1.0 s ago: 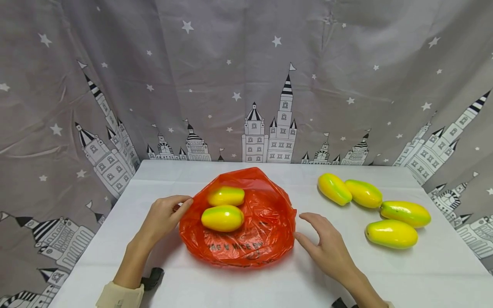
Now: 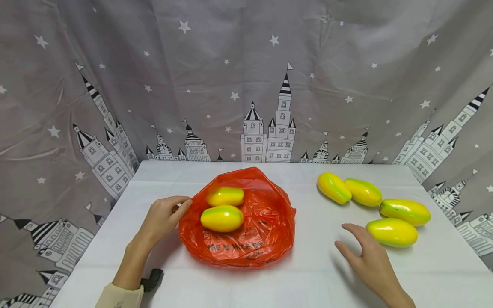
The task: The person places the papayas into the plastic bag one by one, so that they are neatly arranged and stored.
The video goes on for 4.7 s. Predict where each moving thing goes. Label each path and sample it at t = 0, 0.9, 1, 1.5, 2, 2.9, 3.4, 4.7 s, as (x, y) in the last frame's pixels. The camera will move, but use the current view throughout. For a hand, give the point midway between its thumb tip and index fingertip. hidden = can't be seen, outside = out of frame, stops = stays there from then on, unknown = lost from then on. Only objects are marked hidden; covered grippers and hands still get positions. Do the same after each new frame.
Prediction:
right hand: (328, 234) (362, 231) (365, 231) (373, 233) (377, 233) (385, 232) (380, 232) (373, 234)

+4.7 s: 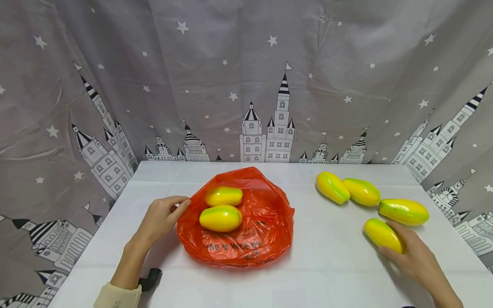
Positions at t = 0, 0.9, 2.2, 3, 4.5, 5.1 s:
yellow-green papaya: (385, 237) (377, 234) (358, 237) (343, 243) (305, 247) (289, 245)
right hand: (372, 233) (366, 229) (346, 234) (331, 241) (293, 245) (277, 243)

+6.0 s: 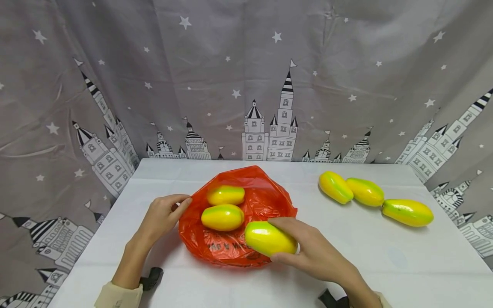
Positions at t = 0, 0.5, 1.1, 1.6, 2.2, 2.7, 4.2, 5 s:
yellow-green papaya: (271, 240) (262, 241) (249, 243) (238, 237) (226, 237) (222, 237) stops
right hand: (258, 238) (249, 240) (236, 241) (226, 235) (219, 230) (216, 232) stops

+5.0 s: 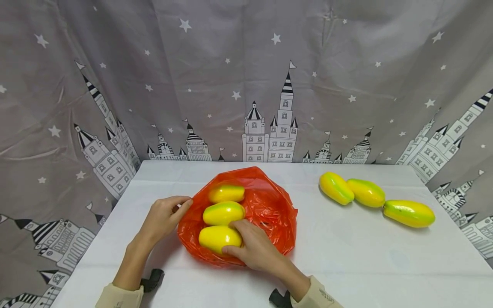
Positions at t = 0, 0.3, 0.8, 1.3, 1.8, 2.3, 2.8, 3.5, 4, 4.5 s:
right hand: (216, 236) (216, 236) (225, 239) (242, 244) (260, 244) (276, 243) (295, 235) (310, 220) (319, 213) (322, 199)

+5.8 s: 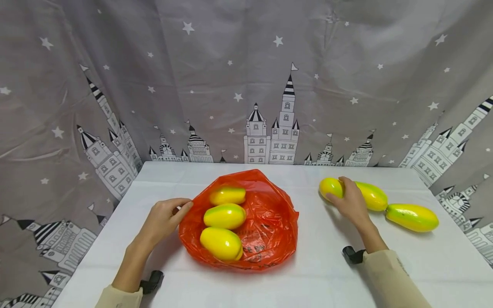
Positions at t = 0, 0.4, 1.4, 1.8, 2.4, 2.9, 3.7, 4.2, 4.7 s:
yellow-green papaya: (334, 192) (333, 193) (332, 197) (332, 200) (331, 201) (332, 201) (329, 202) (327, 204) (323, 206)
right hand: (325, 186) (322, 188) (321, 190) (322, 192) (321, 194) (322, 195) (318, 198) (315, 200) (311, 202)

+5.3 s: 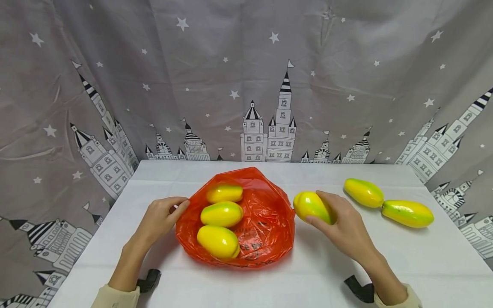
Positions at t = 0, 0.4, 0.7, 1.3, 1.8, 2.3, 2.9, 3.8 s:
yellow-green papaya: (314, 209) (308, 209) (303, 208) (294, 214) (285, 214) (278, 213) (263, 212) (257, 204)
right hand: (301, 204) (295, 204) (290, 204) (281, 211) (272, 212) (264, 212) (249, 209) (242, 200)

